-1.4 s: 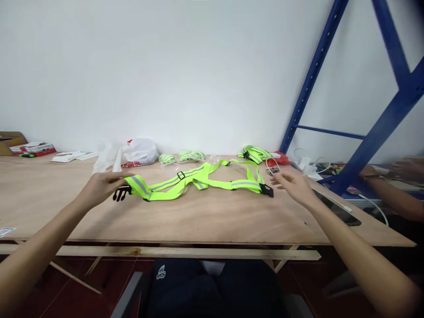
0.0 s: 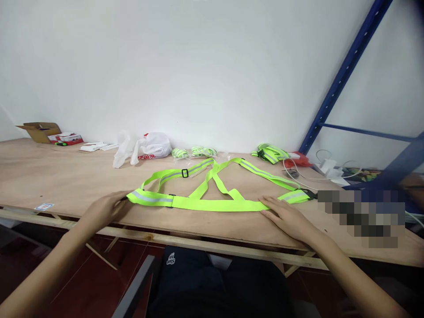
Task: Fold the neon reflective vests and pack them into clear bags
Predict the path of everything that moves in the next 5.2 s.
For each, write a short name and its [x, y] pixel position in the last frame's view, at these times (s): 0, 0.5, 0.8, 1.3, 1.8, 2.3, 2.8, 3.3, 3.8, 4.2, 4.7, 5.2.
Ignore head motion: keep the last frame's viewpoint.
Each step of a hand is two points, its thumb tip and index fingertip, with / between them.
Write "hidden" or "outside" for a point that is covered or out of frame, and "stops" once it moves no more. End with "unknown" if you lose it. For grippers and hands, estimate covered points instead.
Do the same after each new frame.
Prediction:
right hand: [262, 210]/[259, 199] [260, 217]/[259, 202] [255, 224]/[253, 207] [258, 222]/[254, 208] [259, 221]/[257, 208] [265, 224]/[257, 210] [283, 216]/[279, 208] [300, 216]/[294, 212] [307, 212]/[319, 212] [308, 214]/[307, 208] [300, 208]/[291, 200] [309, 176]/[309, 171]

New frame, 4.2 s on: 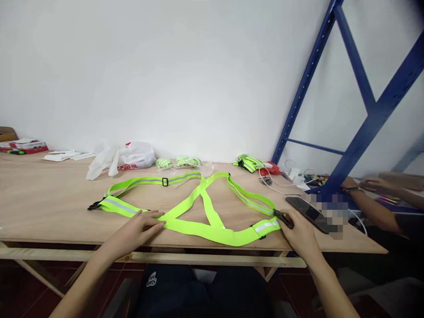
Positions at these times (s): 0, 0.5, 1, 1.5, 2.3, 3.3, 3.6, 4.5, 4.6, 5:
neon reflective strap vest: [199, 203] [198, 202] [203, 200] [197, 201] [202, 201] [203, 201] [205, 202] [214, 201] [216, 201] [219, 200]
left hand: [166, 224]/[168, 227] [184, 234]/[194, 227] [257, 268]/[252, 232] [244, 280]/[243, 258] [212, 224]/[214, 215] [124, 216]/[123, 209] [122, 214]/[121, 204] [181, 194]/[184, 195] [197, 202]/[203, 202] [211, 220]/[221, 211]
right hand: [279, 216]/[279, 211] [273, 211]/[267, 205] [277, 183]/[278, 178] [219, 222]/[219, 218] [273, 222]/[263, 210] [221, 226]/[215, 215] stops

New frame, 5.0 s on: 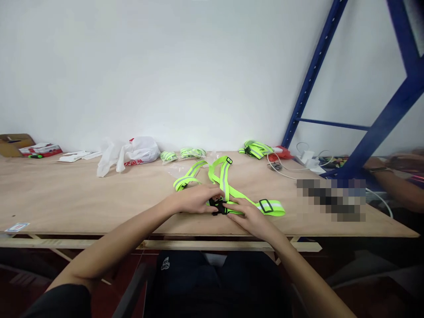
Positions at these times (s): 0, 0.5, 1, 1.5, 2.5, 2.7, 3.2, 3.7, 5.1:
neon reflective strap vest: [225, 189] [222, 189] [221, 189] [220, 190] [221, 190] [220, 190] [221, 190] [218, 193] [216, 193]
left hand: [217, 210]/[226, 201] [213, 211]/[217, 207] [208, 211]/[213, 210] [206, 209]/[208, 209] [206, 208]/[209, 208] [208, 208]/[209, 209] [214, 213]/[215, 210] [175, 216]/[174, 197] [172, 199]/[173, 188]
right hand: [228, 214]/[221, 206] [229, 213]/[224, 205] [235, 207]/[235, 203] [236, 209]/[236, 206] [236, 208]/[239, 207] [235, 208]/[238, 208] [229, 212]/[230, 207] [261, 214]/[257, 199] [268, 210]/[263, 202]

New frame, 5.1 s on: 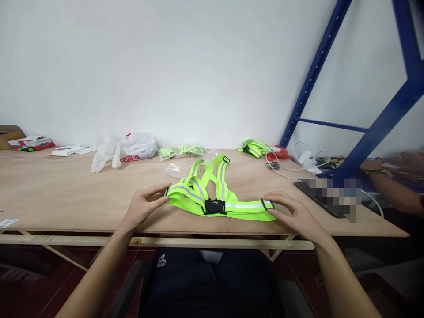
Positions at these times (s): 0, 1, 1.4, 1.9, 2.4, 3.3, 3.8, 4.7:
left hand: [170, 196]/[171, 185] [174, 212]/[180, 203] [210, 247]/[217, 216] [187, 184]/[191, 189] [197, 187]/[187, 185] [194, 154]/[193, 157] [196, 157]/[196, 162] [187, 163]/[185, 155]
right hand: [267, 208]/[262, 200] [268, 213]/[262, 207] [241, 223]/[232, 213] [242, 219]/[233, 215] [242, 216]/[234, 214] stops

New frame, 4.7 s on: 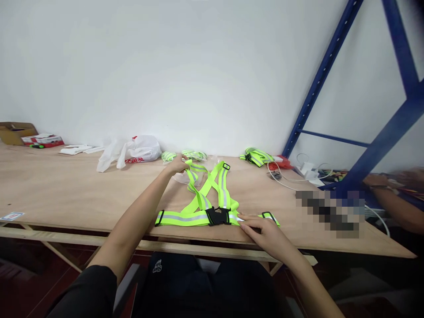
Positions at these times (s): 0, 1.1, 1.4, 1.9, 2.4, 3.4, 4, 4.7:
neon reflective strap vest: [212, 196] [211, 196] [211, 196] [211, 196] [209, 196] [221, 196] [216, 195] [218, 198]
left hand: [189, 168]/[188, 160] [194, 153]/[192, 154] [198, 156]/[194, 149] [190, 162]/[185, 160] [193, 165]/[190, 162] [202, 160]/[200, 163] [200, 155]/[199, 155] [200, 206]/[205, 192]
right hand: [241, 223]/[234, 224] [241, 223]/[234, 224] [241, 223]/[233, 225] [241, 223]/[234, 224] [241, 222]/[234, 224] [242, 182]/[240, 184] [206, 160]/[206, 163] [251, 189]/[247, 186]

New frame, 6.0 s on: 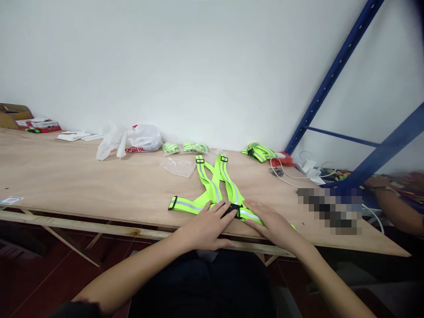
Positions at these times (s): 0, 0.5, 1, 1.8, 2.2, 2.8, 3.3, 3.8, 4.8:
neon reflective strap vest: [221, 190] [230, 192] [228, 190] [228, 191] [229, 191] [225, 191] [225, 190] [222, 192] [216, 195]
left hand: [236, 247]/[240, 211] [246, 247]/[248, 210] [214, 237]/[218, 209] [216, 234]/[218, 209] [212, 232]/[218, 209] [204, 237]/[210, 205] [209, 234]/[211, 205] [219, 230]/[214, 204] [186, 217]/[194, 202]
right hand: [246, 220]/[241, 203] [259, 223]/[253, 204] [249, 221]/[248, 204] [249, 219]/[247, 206] [250, 236]/[249, 207] [257, 226]/[256, 207] [265, 216]/[265, 204] [235, 181]/[233, 177] [209, 166]/[205, 164]

